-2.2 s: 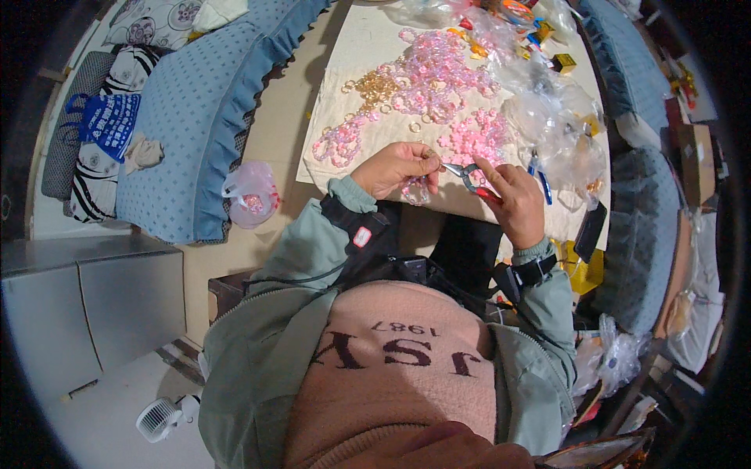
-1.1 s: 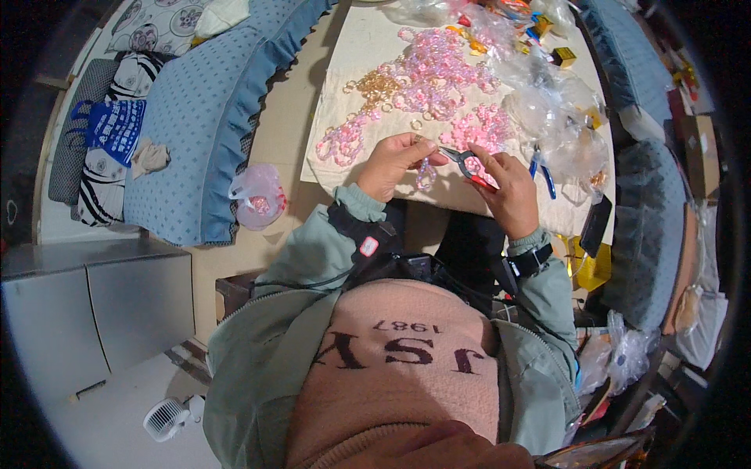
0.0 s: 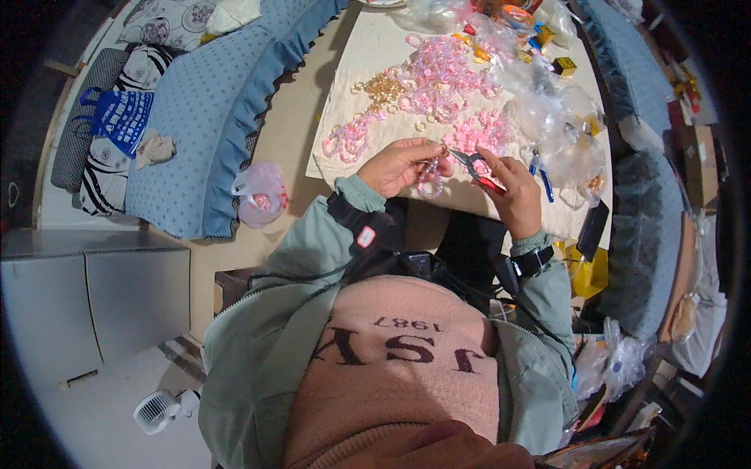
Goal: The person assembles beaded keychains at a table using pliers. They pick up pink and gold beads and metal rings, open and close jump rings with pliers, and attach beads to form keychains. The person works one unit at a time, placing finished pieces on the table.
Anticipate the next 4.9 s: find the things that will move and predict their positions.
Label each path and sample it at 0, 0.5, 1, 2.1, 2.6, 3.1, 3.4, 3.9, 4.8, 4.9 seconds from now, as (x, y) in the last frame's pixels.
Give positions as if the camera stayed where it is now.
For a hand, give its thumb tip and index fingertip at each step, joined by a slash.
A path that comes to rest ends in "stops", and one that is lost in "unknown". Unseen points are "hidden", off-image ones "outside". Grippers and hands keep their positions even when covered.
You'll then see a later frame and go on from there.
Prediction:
pink beaded keychain loop: (431, 179) (423, 179) (421, 168) (427, 178) (426, 173) (423, 164) (424, 165) (426, 155) stops
left hand: (434, 145)/(444, 152) (439, 148)/(444, 153) (432, 143)/(435, 144) (427, 149)/(434, 153) (428, 150)/(429, 148) (428, 149)/(423, 143) stops
right hand: (483, 185)/(480, 146) (483, 184)/(482, 147) (471, 182)/(477, 147) (486, 178)/(476, 142) (491, 172)/(482, 137) (463, 188)/(470, 154) (463, 188)/(468, 157) (459, 185)/(464, 163) (457, 185)/(460, 168) (457, 185)/(459, 169)

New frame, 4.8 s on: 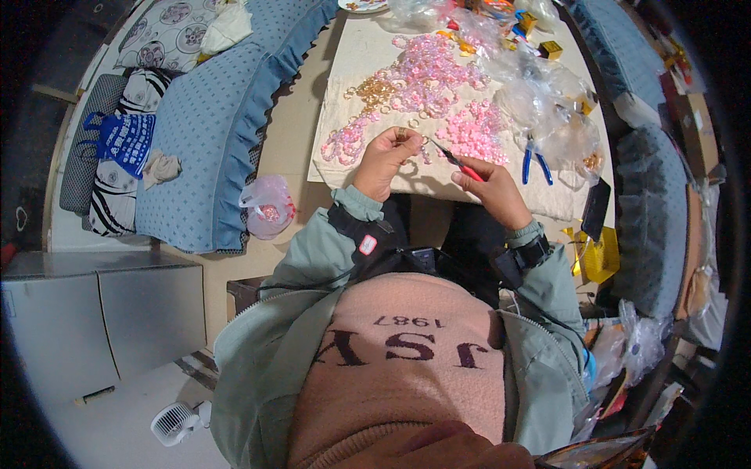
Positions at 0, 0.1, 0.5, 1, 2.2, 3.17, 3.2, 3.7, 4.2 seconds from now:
pink beaded keychain loop: (420, 154) (420, 153) (416, 158) (420, 159) (408, 173) stops
left hand: (417, 138)/(419, 138) (417, 139)/(418, 138) (416, 137)/(418, 138) (419, 136)/(421, 138) (426, 147)/(429, 149) stops
right hand: (453, 176)/(455, 160) (453, 176)/(455, 160) (453, 178)/(451, 185) (455, 179)/(446, 182) (459, 181)/(450, 179) (462, 180)/(442, 185) stops

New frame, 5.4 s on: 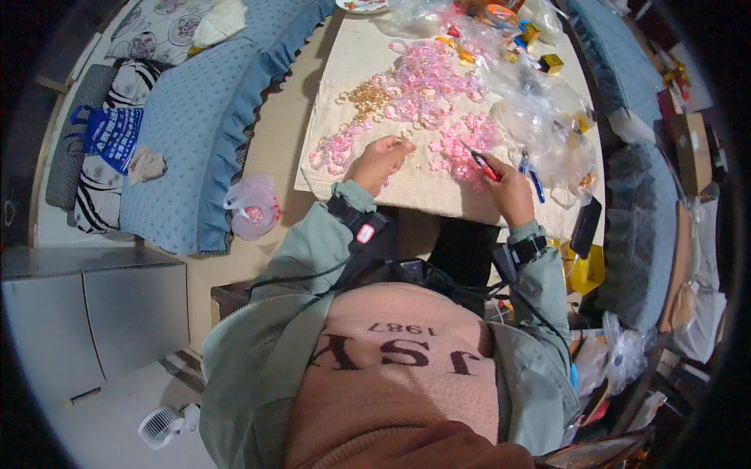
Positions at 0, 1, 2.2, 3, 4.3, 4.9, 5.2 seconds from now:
red-handled pliers: (483, 164) (458, 169) (487, 157) stops
pink beaded keychain loop: (391, 171) (394, 159) (392, 165) (385, 171) (409, 175) stops
left hand: (409, 144)/(412, 149) (404, 160)/(404, 147) (382, 132)/(402, 132) (382, 140)/(395, 140) (403, 149)/(406, 147) (414, 158)/(417, 149) (416, 160)/(417, 152)
right hand: (480, 175)/(482, 156) (464, 184)/(465, 164) (438, 162)/(441, 154) (436, 154)/(434, 148) (416, 152)/(421, 146) (421, 157)/(429, 152) (423, 159)/(428, 154)

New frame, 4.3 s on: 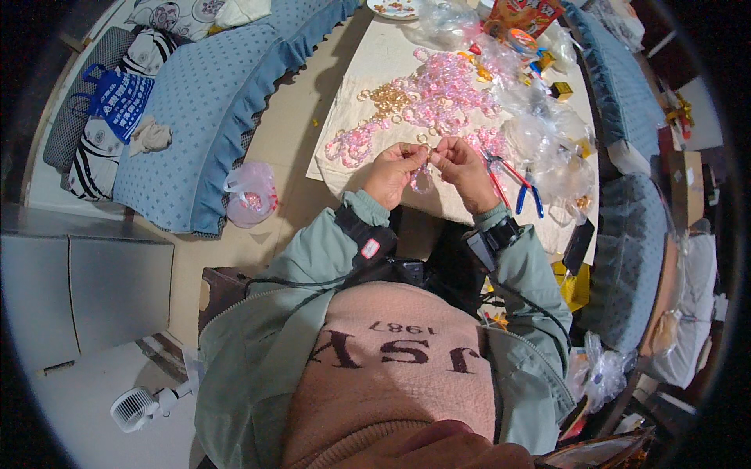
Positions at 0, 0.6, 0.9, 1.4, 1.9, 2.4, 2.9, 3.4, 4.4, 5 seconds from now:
pink beaded keychain loop: (421, 177) (426, 183) (423, 178) (422, 182) (430, 190) (424, 189) (427, 196) (433, 210) (421, 212) (416, 197)
left hand: (418, 152)/(421, 150) (429, 161)/(432, 153) (432, 162)/(432, 156) (429, 167)/(429, 163) (431, 184)/(432, 179) (418, 181)/(422, 178) (419, 182)/(422, 178) (430, 188)/(428, 182) (428, 194)/(428, 189) (419, 181)/(419, 174)
right hand: (432, 155)/(437, 151) (436, 161)/(444, 157) (438, 163)/(443, 159) (438, 171)/(437, 162) (440, 183)/(444, 171) (436, 180)/(442, 176) (435, 186)/(443, 182) (436, 185)/(444, 181) (433, 194)/(442, 185) (475, 180)/(479, 169)

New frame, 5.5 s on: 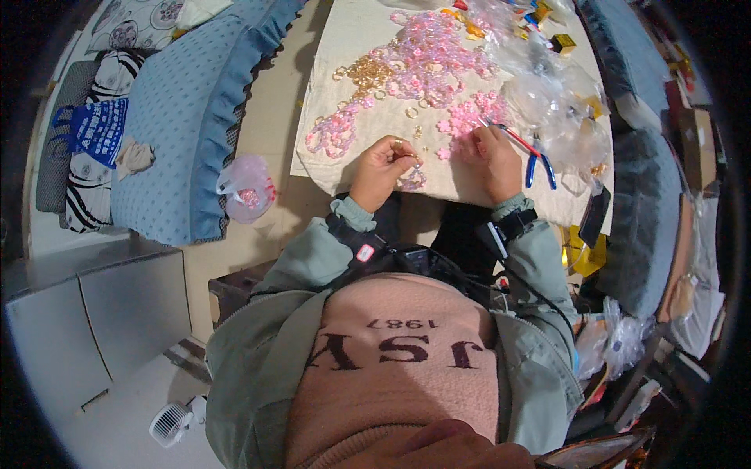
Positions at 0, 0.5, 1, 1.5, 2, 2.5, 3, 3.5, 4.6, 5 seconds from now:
pink beaded keychain loop: (412, 177) (410, 175) (412, 177) (414, 183) (420, 184) (418, 184) (420, 183) (420, 182) (423, 197) (417, 185)
pink flower charm: (444, 154) (441, 161) (438, 160) (436, 165) (440, 163) (437, 166) (433, 170) stops
left hand: (413, 159)/(410, 152) (412, 161)/(410, 156) (413, 163)/(409, 160) (415, 165)/(411, 161) (422, 170)/(418, 166) (418, 171)/(415, 167) (416, 170)/(413, 166) (414, 169)/(412, 165) (430, 175)/(434, 177) (424, 166)/(430, 166)
right hand: (468, 145)/(475, 139) (444, 167)/(443, 156) (445, 157)/(439, 153) (443, 164)/(431, 154) (444, 164)/(437, 151) (446, 164)/(441, 156) (443, 167)/(437, 160) (433, 172)/(434, 168) (435, 180)/(444, 167) (495, 156)/(508, 133)

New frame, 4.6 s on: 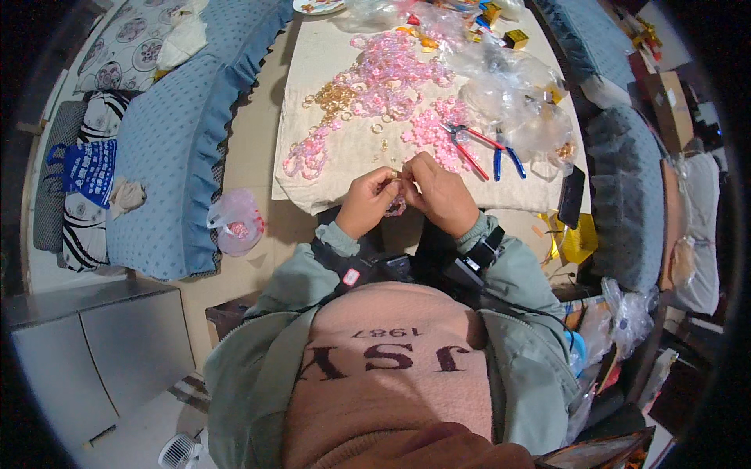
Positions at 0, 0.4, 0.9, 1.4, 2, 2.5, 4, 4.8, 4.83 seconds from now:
red-handled pliers: (462, 140) (459, 136) (467, 132) (424, 171) (421, 177) (420, 175) (433, 161) (427, 161) (427, 161)
pink beaded keychain loop: (395, 204) (389, 194) (387, 193) (385, 191) (384, 193) (394, 190) (386, 164) (393, 172) (393, 172)
left hand: (400, 183)/(404, 185) (393, 175)/(399, 175) (387, 169)/(393, 171) (385, 167)/(388, 175) (384, 168)/(385, 174) (381, 164)/(397, 168) (386, 150)/(390, 158) (386, 149)/(391, 147) (387, 149)/(391, 147)
right hand: (404, 186)/(410, 173) (461, 157)/(469, 132) (470, 150)/(483, 122) (444, 189)/(434, 152) (438, 196)/(432, 166) (446, 193)/(437, 157) (445, 182)/(446, 152) (439, 181)/(439, 152) (440, 181)/(440, 152)

